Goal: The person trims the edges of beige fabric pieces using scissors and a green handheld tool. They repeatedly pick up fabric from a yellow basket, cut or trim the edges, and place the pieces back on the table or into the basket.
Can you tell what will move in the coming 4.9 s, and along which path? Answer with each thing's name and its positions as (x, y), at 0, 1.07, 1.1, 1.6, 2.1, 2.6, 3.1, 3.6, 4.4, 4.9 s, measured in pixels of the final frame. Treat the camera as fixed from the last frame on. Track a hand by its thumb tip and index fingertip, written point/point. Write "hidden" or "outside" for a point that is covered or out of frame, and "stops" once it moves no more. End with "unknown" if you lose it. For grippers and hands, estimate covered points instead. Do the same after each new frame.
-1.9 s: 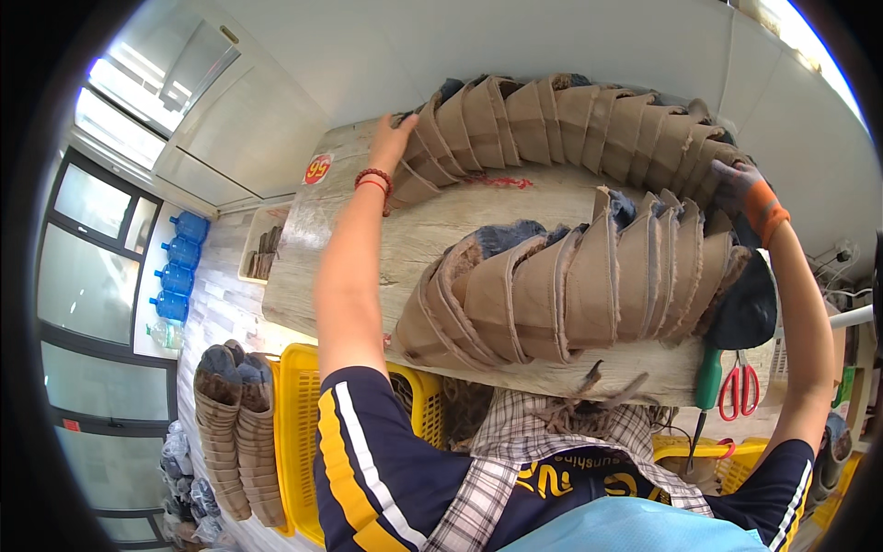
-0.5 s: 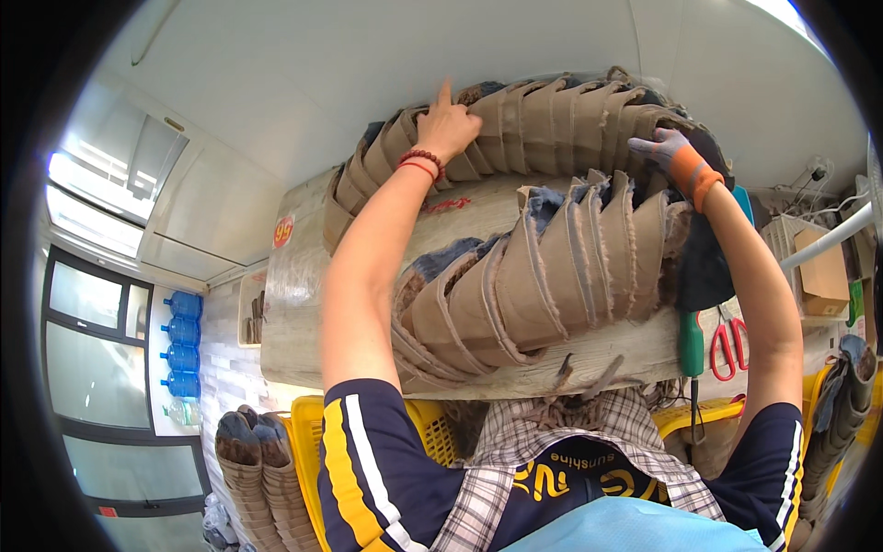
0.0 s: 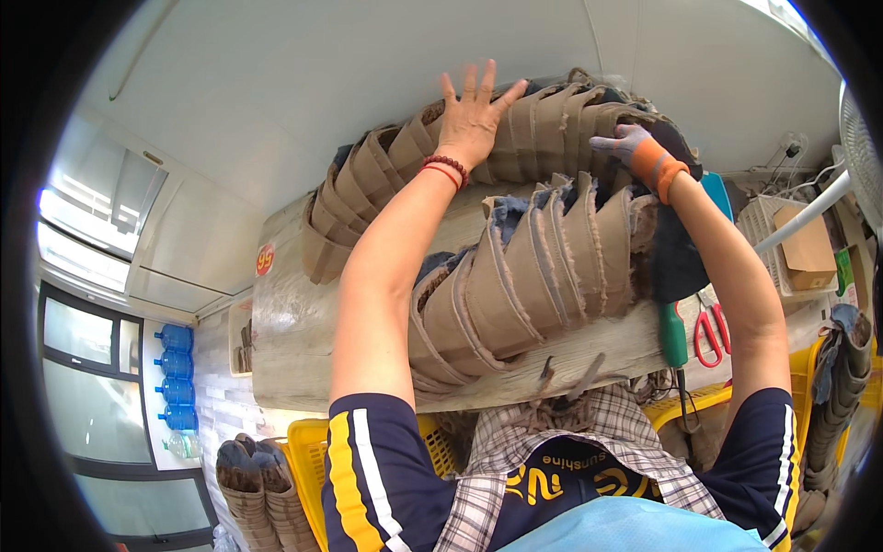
long nested stack of beige shoe uppers: (462, 149) (459, 154) (459, 154) (459, 154) (427, 158) (440, 155) (438, 155) (425, 156) (349, 185) (275, 526)
small bunch of beige fur-lined uppers: (635, 135) (628, 137) (625, 136) (574, 60) (252, 340) (292, 316) stops
left hand: (482, 110)/(524, 83) (582, 115)/(543, 95) (578, 115)/(540, 96) (484, 99)/(491, 84) (267, 372)/(268, 363) (281, 323)/(278, 317) (307, 219)/(316, 216) (299, 197)/(318, 193) (235, 262)/(253, 241) outside
right hand: (589, 140)/(612, 145) (605, 124)/(627, 122) (609, 119)/(631, 118) (581, 106)/(571, 76) (502, 93)/(506, 88) (570, 93)/(584, 110) (527, 95)/(537, 94) (518, 93)/(513, 103) (517, 53)/(500, 57) (283, 438)/(270, 410)

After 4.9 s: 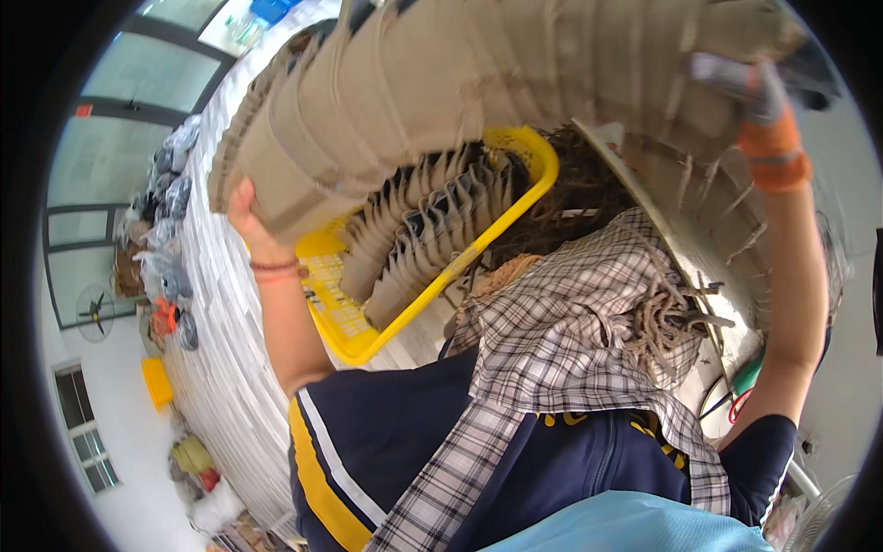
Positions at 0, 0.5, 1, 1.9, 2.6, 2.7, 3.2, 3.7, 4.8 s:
long nested stack of beige shoe uppers: (483, 76) (352, 179) (394, 189) (429, 174) stops
nested stack of beige uppers with frayed edges: (704, 214) (704, 214) (704, 214) (704, 214) (776, 228) (784, 239) (803, 278) stops
green electric cutter: (746, 375) (746, 375) (746, 375) (746, 375) (753, 368) (758, 359) (752, 372) (725, 387) (702, 356)
beige fur-lined shoe upper: hidden hidden hidden hidden hidden hidden (631, 67) (684, 202) (713, 230)
beige fur-lined shoe upper: hidden hidden hidden hidden (644, 125) (664, 124) (585, 79) (628, 190) (653, 226)
left hand: (237, 185)/(263, 148) (265, 305)/(276, 283) (339, 259)/(338, 267) (474, 169)/(473, 161) (636, 107)/(638, 99) (644, 102)/(644, 100) (547, 53)/(564, 47) (588, 124)/(610, 131) (631, 182)/(649, 174)
right hand: (708, 83)/(688, 53) (408, 134)/(403, 119) (546, 164)/(550, 155) (686, 322)/(699, 310) (740, 375)/(754, 384) (748, 351)/(762, 366) (743, 371)/(741, 376) (701, 401)/(725, 406) (677, 377)/(711, 376)

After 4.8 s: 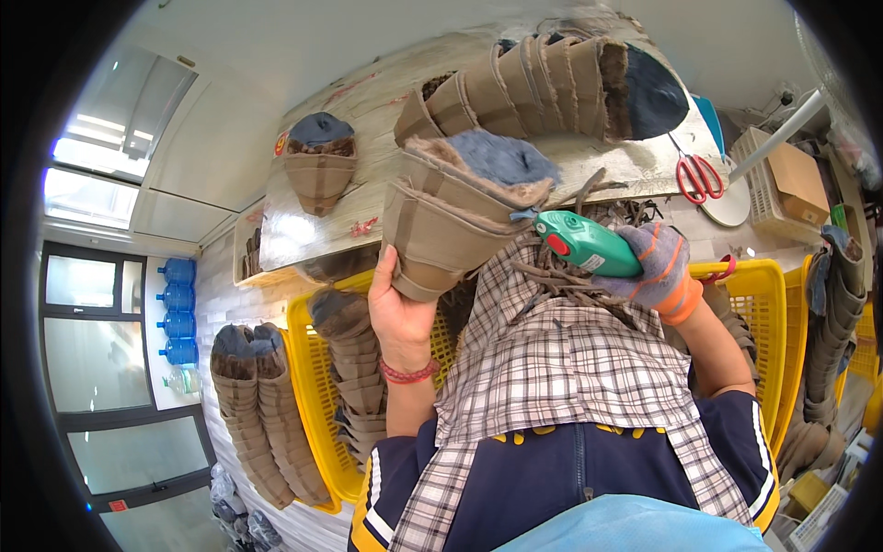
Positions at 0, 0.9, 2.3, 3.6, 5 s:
green electric cutter: (586, 244) (551, 225) (632, 179) (576, 227) (572, 187)
beige fur-lined shoe upper: (469, 182) (426, 154) (367, 81) (334, 183) (334, 183)
beige fur-lined shoe upper: (441, 241) (433, 240) (376, 128) (423, 199) (432, 142)
left hand: (388, 250)/(400, 224) (432, 287)/(407, 247) (388, 178)/(371, 159) (344, 207)/(365, 190) (472, 236)/(476, 212)
right hand: (600, 279)/(618, 239) (561, 272)/(569, 229) (627, 209)/(633, 203) (587, 261)/(605, 215) (575, 236)/(589, 204)

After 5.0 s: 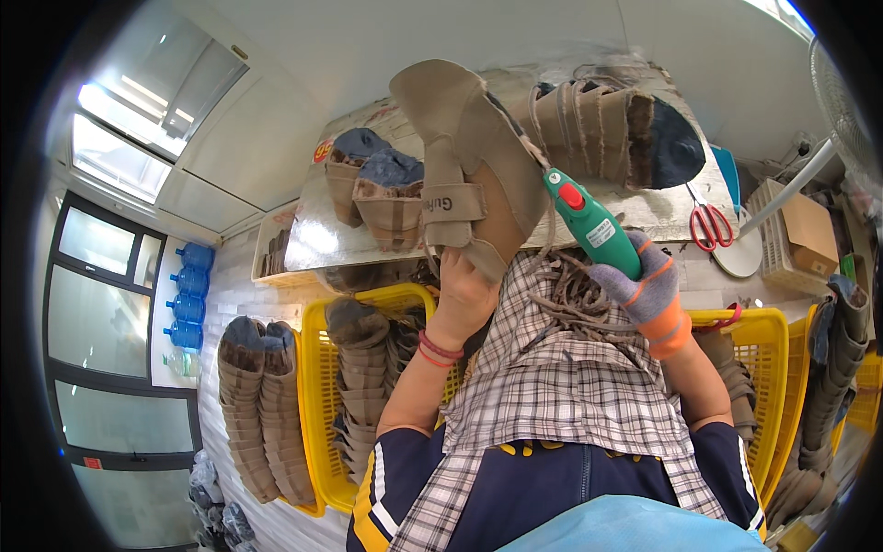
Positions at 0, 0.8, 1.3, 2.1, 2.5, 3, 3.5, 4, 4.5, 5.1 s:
green electric cutter: (593, 228) (627, 249) (571, 338) (573, 334) (573, 334) (573, 334) (573, 334) (573, 334) (573, 334) (564, 336)
beige fur-lined shoe upper: (390, 197) (390, 197) (390, 197) (390, 197) (390, 197) (390, 199) (412, 215) (458, 235) (470, 264) (379, 97)
beige fur-lined shoe upper: (472, 172) (390, 277) (500, 291) (642, 280) (634, 278) (633, 282) (616, 266) (555, 231) (544, 243) (384, 85)
thin beige fabric strip: hidden hidden (420, 237) (420, 237) (448, 253) (520, 310) stops
left hand: (498, 264)/(504, 242) (371, 342)/(364, 314) (416, 314)/(439, 310) (489, 296)/(487, 299) (452, 229)/(455, 233) (378, 244)/(387, 241) (362, 283)/(369, 265) (404, 276)/(414, 252) (438, 294)/(440, 260) (400, 116)/(399, 117)
right hand: (592, 271)/(607, 244) (623, 280)/(639, 265) (586, 348)/(595, 324) (626, 298)/(633, 279) (623, 299)/(632, 277) (618, 303)/(624, 282) (593, 305)/(595, 278) (532, 280)/(527, 258) (498, 277)/(484, 261) (585, 347)/(587, 324)

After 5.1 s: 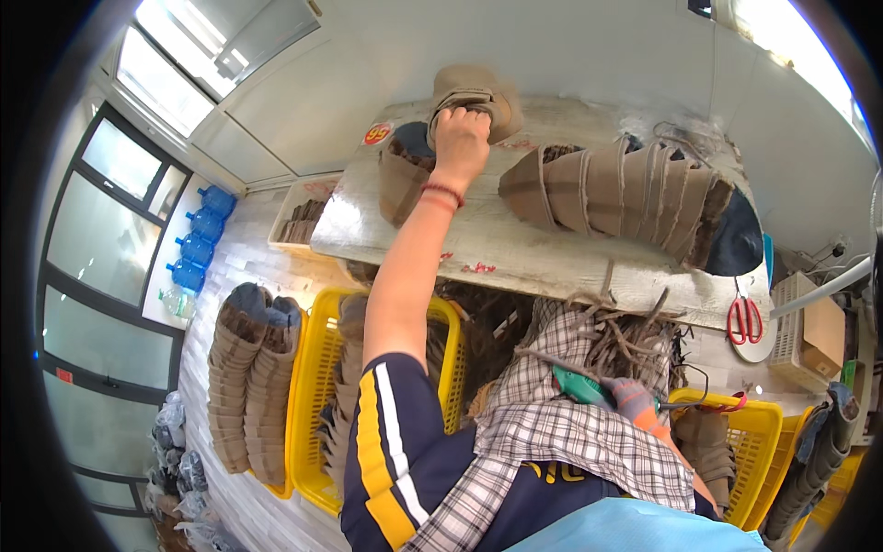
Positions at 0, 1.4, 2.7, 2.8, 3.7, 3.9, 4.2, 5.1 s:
green electric cutter: (584, 388) (619, 370) (651, 358) (651, 358) (622, 352) (610, 350) (605, 338) (636, 301)
beige fur-lined shoe upper: (473, 106) (486, 131) stops
beige fur-lined shoe upper: (476, 94) (494, 129) stops
beige fur-lined shoe upper: (524, 188) (448, 252) (525, 297) (525, 297) (538, 284) (534, 278) (530, 276) (556, 283)
left hand: (484, 132)/(483, 132) (382, 248)/(392, 238) (454, 271)/(472, 261) (454, 271)/(473, 261) (442, 284)/(470, 259) (447, 298)/(468, 263) (485, 326)/(479, 283) (548, 366)/(557, 347)
right hand: (598, 401)/(604, 380) (622, 392)/(642, 365) (650, 381)/(678, 346) (647, 382)/(676, 347) (615, 379)/(638, 345) (602, 381)/(623, 344) (595, 374)/(617, 333) (623, 339)/(637, 316)

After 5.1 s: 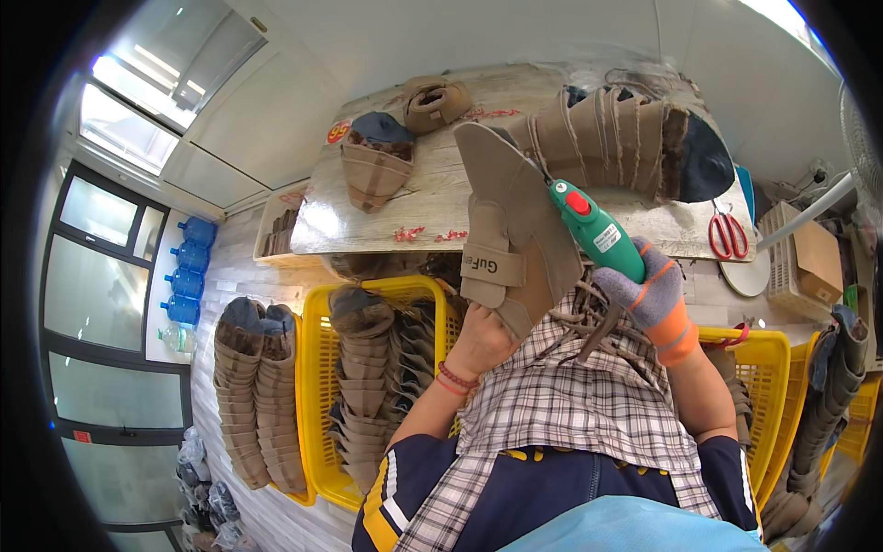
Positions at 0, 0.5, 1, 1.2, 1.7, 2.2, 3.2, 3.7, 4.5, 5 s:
green electric cutter: (597, 232) (662, 283) (663, 295) (660, 299) (664, 276) (642, 248) (631, 258) (618, 239) (674, 224) (718, 233)
beige fur-lined shoe upper: (510, 228) (412, 130) (438, 167) (442, 175) stops
beige fur-lined shoe upper: (514, 155) (514, 155) (514, 155) (514, 155) (529, 161) (402, 157) (512, 170) (529, 161) (581, 185) (517, 218)
left hand: (529, 320)/(533, 299) (430, 167)/(429, 169) (428, 222)/(431, 201) (448, 212)/(428, 184) (526, 171)/(525, 162) (325, 167)/(340, 152) (450, 176)/(467, 152) (521, 226)/(509, 178) (552, 294)/(561, 281) (491, 285)/(498, 272)
right hand: (596, 278)/(610, 254) (654, 312)/(665, 300) (655, 327)/(666, 312) (649, 331)/(663, 314) (657, 306)/(669, 291) (637, 282)/(664, 246) (630, 293)/(656, 255) (612, 285)/(633, 244) (666, 258)/(672, 242) (713, 262)/(711, 256)

